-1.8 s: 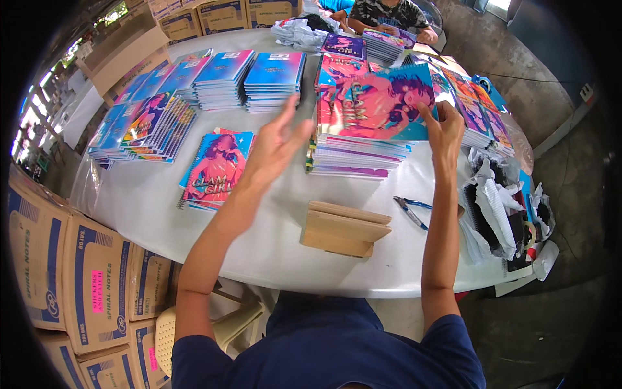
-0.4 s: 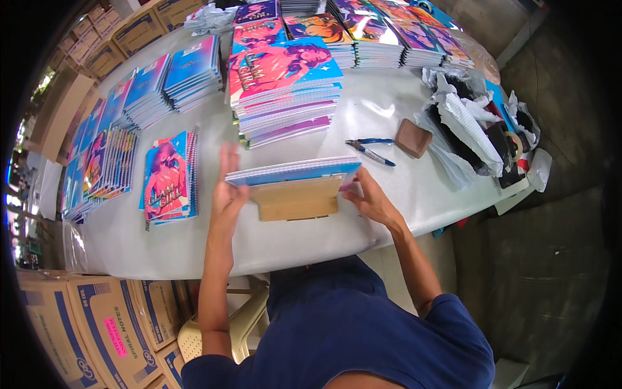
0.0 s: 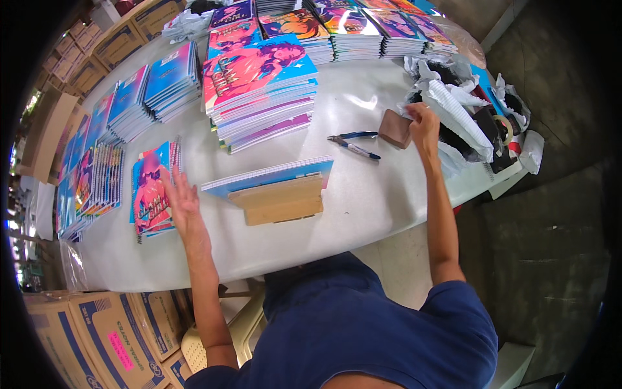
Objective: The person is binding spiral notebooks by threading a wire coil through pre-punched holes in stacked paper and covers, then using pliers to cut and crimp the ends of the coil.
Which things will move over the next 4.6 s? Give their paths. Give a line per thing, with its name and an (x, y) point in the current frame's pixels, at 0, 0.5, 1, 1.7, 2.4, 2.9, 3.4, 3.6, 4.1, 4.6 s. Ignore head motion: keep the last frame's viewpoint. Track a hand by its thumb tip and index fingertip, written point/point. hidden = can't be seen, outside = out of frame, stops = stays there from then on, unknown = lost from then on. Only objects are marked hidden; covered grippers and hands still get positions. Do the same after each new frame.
brown rectangular pad: (395, 128) (395, 128) (395, 128) (395, 128) (395, 120) (330, 154) (311, 156) (308, 155) (290, 158) (278, 159)
black wire coil: hidden hidden (380, 152) (369, 161) (365, 175) (354, 167) (334, 164) (334, 164) (315, 167) (315, 164)
left hand: (184, 201)/(166, 171) (186, 192)/(152, 171) (318, 170)/(318, 134) (323, 172)/(328, 138) (331, 190)/(338, 142) (313, 179)/(305, 117) (300, 180)/(285, 118) (295, 180)/(277, 117) (285, 179)/(264, 119) (272, 183)/(247, 123)
right hand: (408, 121)/(403, 110) (428, 108)/(426, 100) (345, 156)/(340, 142) (341, 172)/(342, 156) (390, 132)/(386, 117) (343, 155)/(326, 153) (332, 151)/(312, 150) (328, 140)/(314, 147) (312, 149)/(296, 149) (290, 152)/(279, 153)

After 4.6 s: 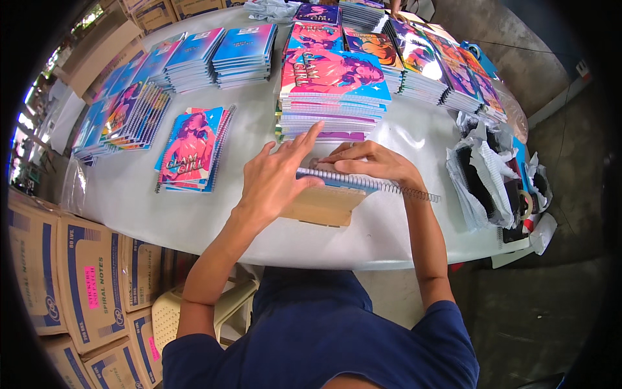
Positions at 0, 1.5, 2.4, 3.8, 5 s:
pink and blue Glam Girl notebook: (317, 179) (315, 174) (297, 175) (184, 142) (185, 140)
pink and blue Glam Girl notebook: (333, 74) (333, 74) (333, 74) (333, 74) (314, 153)
brown rectangular pad: (335, 165) (299, 148) (430, 163) stops
black wire coil: (364, 182) (320, 169) (336, 184) (209, 139) (209, 141)
left hand: (317, 185)/(320, 122) (279, 171)/(251, 125) (319, 219)/(323, 180) (205, 175)/(202, 139) (246, 165)/(256, 136)
right hand: (348, 163)/(333, 160) (310, 149)/(302, 146) (383, 200)/(387, 181) (402, 124)/(402, 120) (363, 172)/(364, 155)

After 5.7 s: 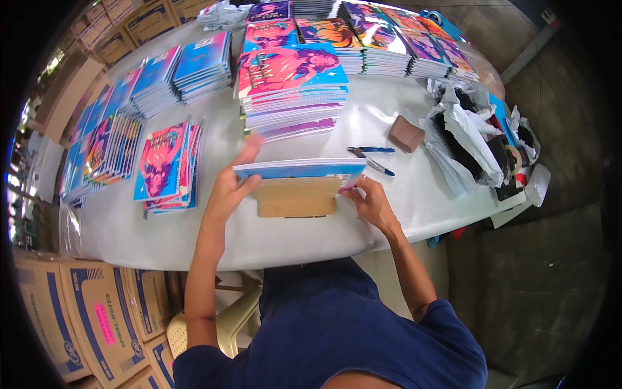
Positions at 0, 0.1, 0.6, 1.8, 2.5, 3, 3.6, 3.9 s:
pink and blue Glam Girl notebook: (299, 171) (293, 171) (289, 173) stops
brown rectangular pad: (405, 134) (405, 134) (405, 134) (405, 134) (405, 134) (397, 124) (367, 149) (336, 156)
black wire coil: hidden hidden hidden (395, 162) (393, 176) (381, 176) (372, 165) (360, 169)
left hand: (261, 177)/(254, 136) (253, 182)/(236, 138) (216, 181)/(188, 151) (345, 169)/(348, 139) (355, 182)/(358, 145) (346, 187)/(358, 138) (334, 179)/(333, 116) (322, 179)/(317, 116)
right hand: (342, 192)/(344, 176) (339, 195)/(346, 165) (437, 134)/(438, 128) (369, 160)/(365, 156) (367, 176)/(366, 168) (394, 135)/(389, 123) (378, 150)/(351, 152) (362, 152)/(341, 152)

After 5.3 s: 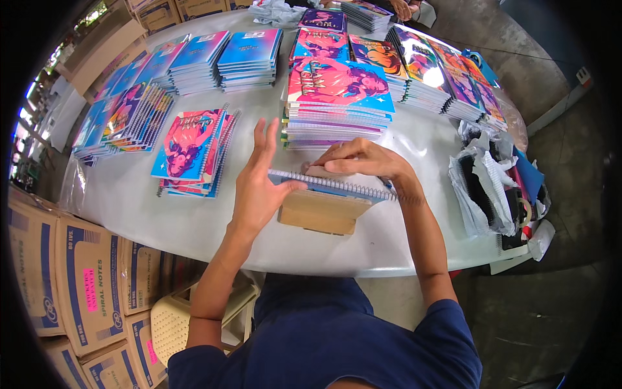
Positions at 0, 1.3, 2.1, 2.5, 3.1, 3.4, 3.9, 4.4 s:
pink and blue Glam Girl notebook: (327, 188) (302, 158) (322, 185) (260, 158) (209, 135) (178, 141) (196, 146) (191, 140)
pink and blue Glam Girl notebook: (338, 85) (338, 85) (338, 85) (338, 85) (338, 85) (338, 85) (349, 87) (308, 62)
blue-handled pliers: (389, 185) (389, 185) (357, 247) (392, 190) (398, 184) stops
brown rectangular pad: (328, 171) (434, 168) (431, 175) stops
black wire coil: (345, 185) (318, 135) (360, 198) (259, 132) (199, 109) (211, 128) (222, 145) (219, 139)
left hand: (304, 183)/(277, 119) (255, 137)/(268, 104) (333, 223)/(355, 191) (223, 161)/(205, 116) (128, 137)/(149, 91) (158, 114)/(159, 112) (191, 116)/(184, 92) (329, 74)/(318, 65)
right hand: (337, 164)/(326, 163) (417, 182)/(422, 169) (356, 261)/(357, 237) (392, 200)/(389, 187) (257, 158)/(262, 112) (204, 157)/(190, 148) (385, 92)/(396, 103) (331, 111)/(332, 97)

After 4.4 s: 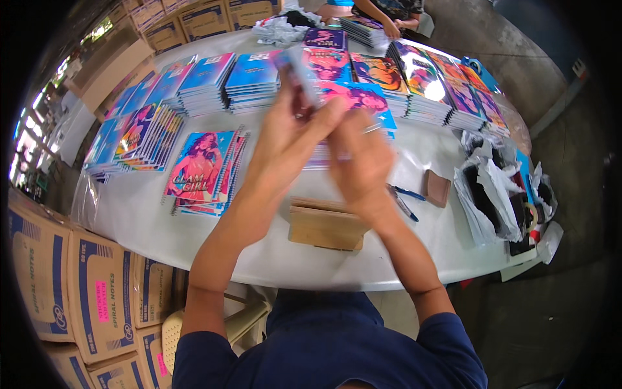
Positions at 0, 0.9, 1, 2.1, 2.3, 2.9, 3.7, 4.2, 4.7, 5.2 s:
pink and blue Glam Girl notebook: (309, 88) (357, 196) (355, 196) (333, 206) (333, 206) (333, 206) (333, 206) (328, 206) stops
black wire coil: hidden hidden hidden hidden hidden hidden (431, 182) (431, 212) (429, 227) (437, 225)
left hand: (329, 100)/(318, 89) (314, 193)/(328, 171) (314, 193)/(327, 171) (250, 195)/(218, 159) (255, 195)/(222, 157) (243, 193)/(216, 156) (406, 194)/(420, 150) (381, 216)/(387, 183) (381, 215)/(390, 183) (380, 221)/(395, 194)
right hand: (333, 134)/(333, 122) (378, 216)/(379, 206) (376, 217)/(377, 206) (465, 183)/(466, 180) (465, 183)/(466, 180) (482, 205)/(485, 203) (423, 191)/(418, 180) (405, 209)/(401, 198) (399, 216)/(399, 208) (398, 216)/(394, 209)

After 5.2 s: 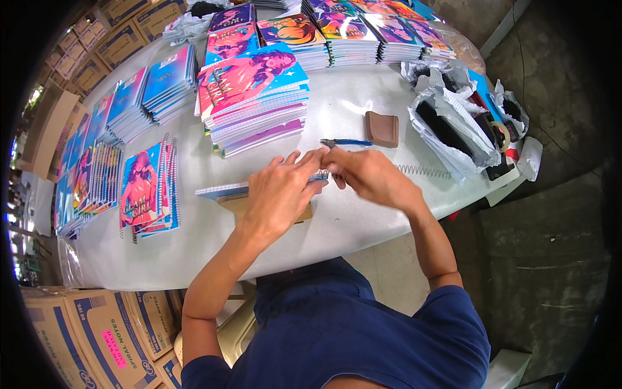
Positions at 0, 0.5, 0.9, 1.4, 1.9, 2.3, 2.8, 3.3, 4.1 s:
blue-handled pliers: (344, 145) (356, 143) (414, 138) (342, 184) (341, 180) (360, 122) (345, 169) stops
brown rectangular pad: (381, 129) (381, 129) (381, 129) (381, 129) (381, 129) (381, 129) (381, 129) (376, 128) (325, 157)
black wire coil: (387, 170) (350, 168) (361, 166) (352, 158) (349, 157) (355, 162) (376, 171) (355, 175) (348, 167)
left hand: (318, 182)/(325, 148) (322, 179)/(328, 154) (324, 181)/(332, 151) (319, 174)/(338, 139) (314, 172)/(329, 142) (330, 176)/(334, 141) (322, 178)/(319, 139) (326, 190)/(334, 148) (309, 186)/(299, 120)
right hand: (337, 171)/(331, 165) (360, 153)/(359, 135) (394, 149)/(406, 124) (330, 204)/(354, 174) (328, 199)/(352, 180) (351, 134)/(367, 131) (336, 176)/(340, 163) (379, 131)/(365, 123) (336, 151)/(314, 150)

